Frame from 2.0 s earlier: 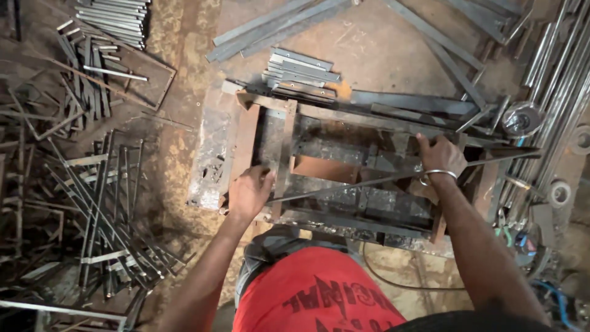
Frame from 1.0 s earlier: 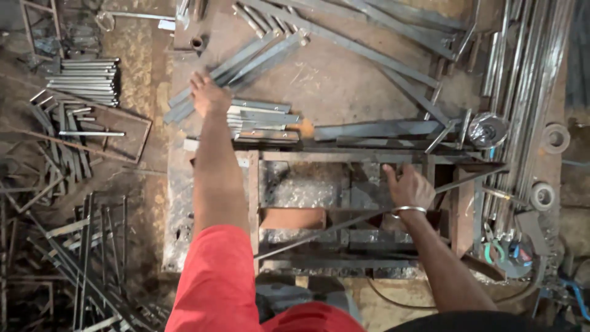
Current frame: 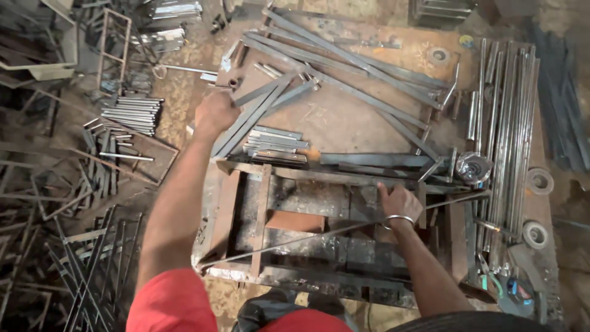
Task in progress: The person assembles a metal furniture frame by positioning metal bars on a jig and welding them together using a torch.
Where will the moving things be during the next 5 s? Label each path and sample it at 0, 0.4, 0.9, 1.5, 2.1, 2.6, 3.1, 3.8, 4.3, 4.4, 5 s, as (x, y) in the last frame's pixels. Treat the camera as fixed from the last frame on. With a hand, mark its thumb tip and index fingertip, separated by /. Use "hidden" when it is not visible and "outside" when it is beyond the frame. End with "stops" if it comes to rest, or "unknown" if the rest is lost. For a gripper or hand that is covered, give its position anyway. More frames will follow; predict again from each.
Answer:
short flat steel bar with rod end: (254, 93) (259, 146) (289, 223) (292, 201) (295, 187) (292, 188) (281, 188) (285, 189) (284, 188) (284, 187) (288, 194)
left hand: (237, 107)/(229, 106) (268, 169)/(270, 169) (274, 210)/(283, 210) (267, 200)/(276, 196) (268, 170)/(268, 173) (265, 175)/(267, 171) (307, 203)/(298, 187) (337, 223)/(324, 207) (271, 175)/(256, 180) (269, 172)/(257, 178) (299, 194)/(282, 181)
right hand: (380, 184)/(393, 194) (377, 182)/(390, 184) (387, 196)/(383, 193) (356, 256)/(361, 252) (350, 230)/(354, 228) (350, 224)/(353, 222) (347, 224)/(350, 223) stops

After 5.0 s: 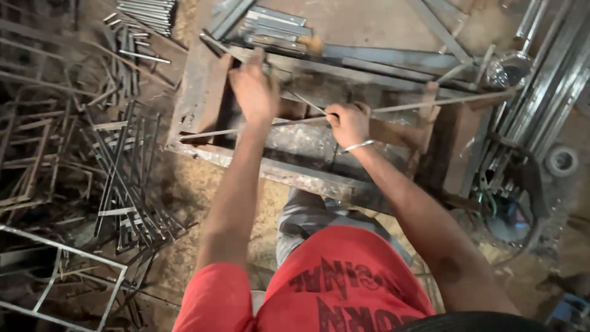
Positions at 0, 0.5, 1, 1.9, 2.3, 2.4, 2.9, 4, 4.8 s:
left hand: (279, 76)/(262, 61) (302, 111)/(305, 94) (303, 113)/(306, 96) (304, 107)/(305, 97) (302, 107)/(306, 96) (303, 108)/(306, 96) (303, 109)/(306, 96) (312, 110)/(305, 96) (313, 110)/(305, 96)
right hand: (328, 116)/(328, 113) (335, 118)/(334, 111) (331, 119)/(331, 108) (329, 132)/(329, 114) (333, 122)/(333, 112) (332, 114)/(335, 114) (329, 115)/(333, 112) (329, 115)/(334, 114) (323, 145)/(328, 112)

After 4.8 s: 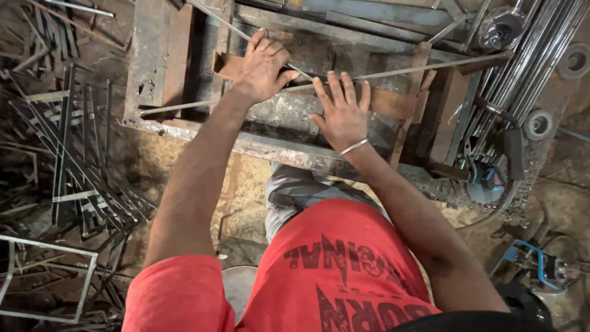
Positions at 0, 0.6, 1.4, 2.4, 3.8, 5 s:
short flat steel bar with rod end: (249, 39) (242, 35) (245, 38) (244, 35) (238, 33) (252, 40)
welding torch: (513, 148) (513, 148) (513, 148) (513, 148) (527, 176) (361, 138)
right hand: (309, 117)/(315, 78) (309, 112)/(314, 79) (305, 115)/(311, 76) (305, 114)/(313, 80) (500, 194)/(509, 195) (380, 144)/(371, 156)

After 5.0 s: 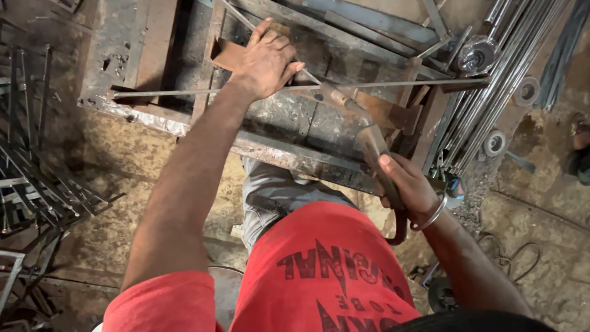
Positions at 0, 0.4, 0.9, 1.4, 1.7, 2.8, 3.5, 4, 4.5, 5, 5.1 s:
short flat steel bar with rod end: (255, 30) (256, 30) (257, 32) (256, 30) (255, 30) (249, 22) (239, 10) (236, 5) outside (267, 35) (267, 35)
short flat steel bar with rod end: (433, 14) (433, 14) (433, 14) (433, 14) (433, 14) (433, 14) (433, 14) outside (346, 3) (363, 26) (378, 61)
welding torch: (374, 149) (373, 146) (371, 147) (391, 145) (420, 155) (465, 158) hidden hidden hidden (471, 160) (471, 160)
left hand: (300, 67)/(290, 54) (300, 66)/(289, 55) (293, 62)/(294, 49) (300, 68)/(289, 57) (298, 65)/(290, 57) (297, 65)/(284, 53) (299, 68)/(288, 52) (300, 68)/(291, 55) (301, 68)/(292, 57) (287, 59)/(285, 47) (284, 56)/(281, 45)
right hand: (386, 155)/(372, 165) (385, 154)/(370, 164) (384, 156)/(373, 167) (404, 158)/(390, 163) (427, 175)/(418, 176) (451, 167)/(472, 162) (417, 40)/(428, 28) (404, 15)/outside (374, 20)/(372, 15) (392, 115)/(399, 99) (389, 146)/(396, 134)

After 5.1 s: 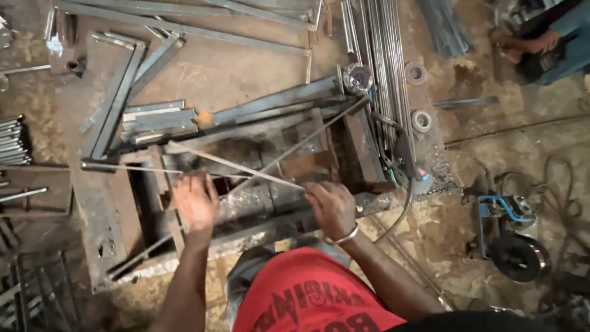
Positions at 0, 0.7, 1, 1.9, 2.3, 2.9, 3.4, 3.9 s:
short flat steel bar with rod end: (244, 169) (303, 220) (303, 213) (325, 191) (324, 189) (319, 188) (305, 193) (301, 193)
left hand: (208, 178)/(203, 172) (283, 206)/(293, 201) (259, 203)/(278, 198) (298, 176)/(310, 175) (284, 171)/(294, 177) (280, 174)/(291, 176) (282, 172)/(293, 171) (285, 171)/(295, 172)
right hand: (309, 196)/(308, 186) (346, 217)/(342, 208) (369, 192)/(366, 179) (392, 188)/(392, 183) (392, 187)/(392, 183) (391, 188)/(392, 179) (281, 172)/(280, 163) (261, 164)/(262, 160)

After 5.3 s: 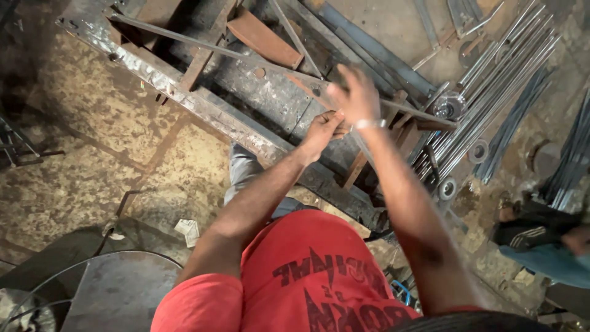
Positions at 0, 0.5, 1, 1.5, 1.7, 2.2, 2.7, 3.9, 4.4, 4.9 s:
short flat steel bar with rod end: (359, 140) (368, 156) (370, 158) (371, 159) (373, 160) (372, 158) hidden (366, 145) (362, 146) (356, 141)
left hand: (343, 111)/(347, 120) (336, 116)/(345, 109) (337, 116)/(342, 107) (342, 118)/(344, 106) (343, 119)/(344, 107) (344, 118)/(344, 105) (343, 116)/(341, 101) (352, 108)/(351, 123) (348, 109)/(348, 125) (339, 111)/(341, 121)
right hand: (327, 91)/(341, 70) (302, 118)/(328, 80) (304, 118)/(330, 81) (305, 119)/(329, 82) (307, 118)/(329, 81) (310, 117)/(328, 81) (310, 116)/(328, 81) (338, 89)/(343, 76) (379, 131)/(402, 105) (427, 205)/(433, 206)

